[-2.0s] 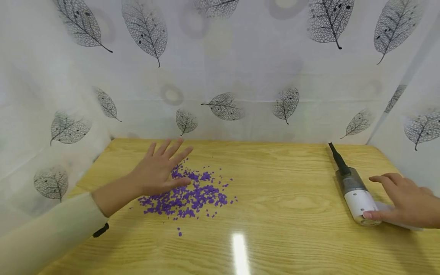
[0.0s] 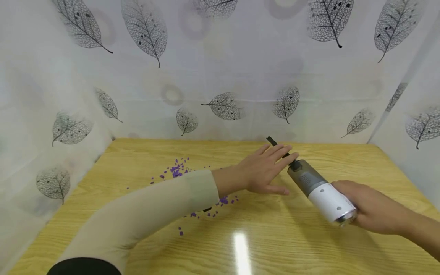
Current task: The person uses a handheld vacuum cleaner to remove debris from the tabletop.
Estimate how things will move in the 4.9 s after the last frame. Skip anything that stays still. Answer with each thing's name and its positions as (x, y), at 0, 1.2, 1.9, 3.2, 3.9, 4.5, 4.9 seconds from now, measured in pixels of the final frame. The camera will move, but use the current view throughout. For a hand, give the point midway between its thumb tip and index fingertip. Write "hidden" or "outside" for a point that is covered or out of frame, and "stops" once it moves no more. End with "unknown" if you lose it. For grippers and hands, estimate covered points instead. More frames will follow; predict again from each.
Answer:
white handheld vacuum cleaner: (322, 194) (319, 187) (320, 169) (304, 146) (311, 151) (310, 163) (309, 164)
left hand: (295, 173) (270, 175) (268, 168) (240, 153) (253, 163) (256, 178) (255, 177)
right hand: (330, 208) (322, 207) (320, 194) (310, 164) (316, 167) (319, 180) (320, 180)

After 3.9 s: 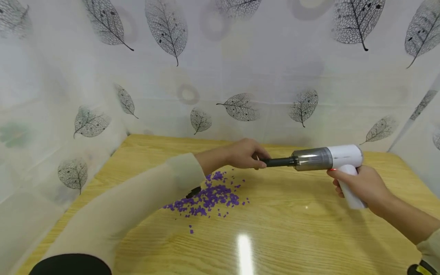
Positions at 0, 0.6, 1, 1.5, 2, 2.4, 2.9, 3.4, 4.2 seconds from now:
white handheld vacuum cleaner: (330, 157) (328, 169) (327, 170) (320, 166) (314, 164) (308, 162) (304, 158) (299, 154) (289, 150)
left hand: (268, 166) (270, 181) (268, 180) (263, 176) unknown
right hand: (334, 174) (336, 188) (337, 187) (329, 181) unknown

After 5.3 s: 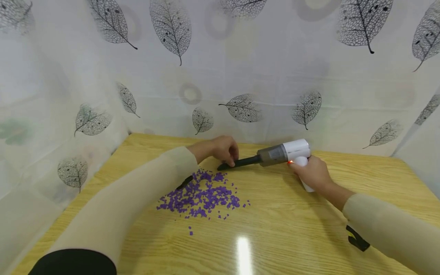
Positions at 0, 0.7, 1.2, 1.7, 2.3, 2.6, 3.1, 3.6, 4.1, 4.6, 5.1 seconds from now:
white handheld vacuum cleaner: (285, 152) (276, 151) (271, 150) (268, 149) (263, 145) (261, 144) (258, 143) (257, 143) stops
left hand: (234, 163) (225, 164) (221, 163) (219, 161) (218, 156) (216, 155) (212, 155) (210, 156) (209, 154) stops
right hand: (296, 165) (287, 164) (282, 162) (279, 161) (275, 158) (272, 156) (269, 155) (267, 155) (266, 154) stops

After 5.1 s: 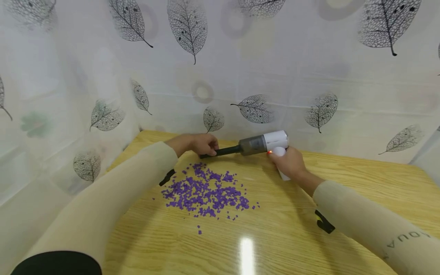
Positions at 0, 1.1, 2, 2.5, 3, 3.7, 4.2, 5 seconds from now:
white handheld vacuum cleaner: (265, 143) (308, 154) (307, 156) (301, 155) (293, 154) (284, 153) stops
left hand: (217, 153) (250, 165) (251, 174) (246, 174) (239, 174) (232, 172) (231, 170) (229, 166)
right hand: (275, 155) (316, 169) (317, 169) (311, 168) (305, 166) (296, 164) (295, 162) (295, 160)

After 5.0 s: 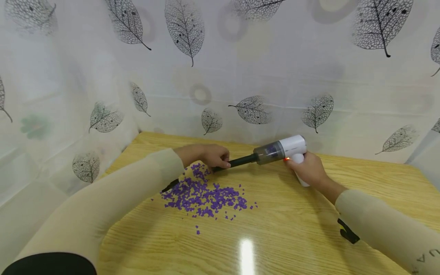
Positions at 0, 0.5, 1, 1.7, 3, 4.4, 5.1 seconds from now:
white handheld vacuum cleaner: (283, 150) (282, 150) (283, 150) (282, 150) (272, 148) (260, 145) (257, 145)
left hand: (227, 166) (227, 166) (228, 165) (227, 165) (220, 165) (210, 161) (207, 162)
right hand: (292, 160) (292, 160) (292, 160) (291, 160) (282, 157) (271, 155) (268, 155)

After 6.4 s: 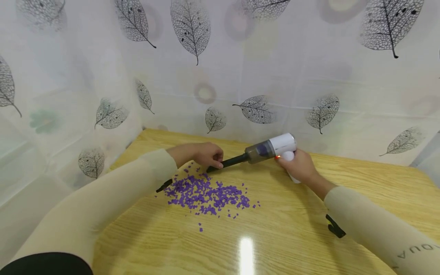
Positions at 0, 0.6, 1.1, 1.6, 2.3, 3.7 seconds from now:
white handheld vacuum cleaner: (272, 147) (278, 151) (277, 151) (269, 149) (262, 147) (254, 144)
left hand: (220, 166) (226, 172) (225, 172) (218, 170) (210, 167) (204, 162)
right hand: (282, 158) (288, 161) (288, 161) (280, 159) (271, 157) (263, 154)

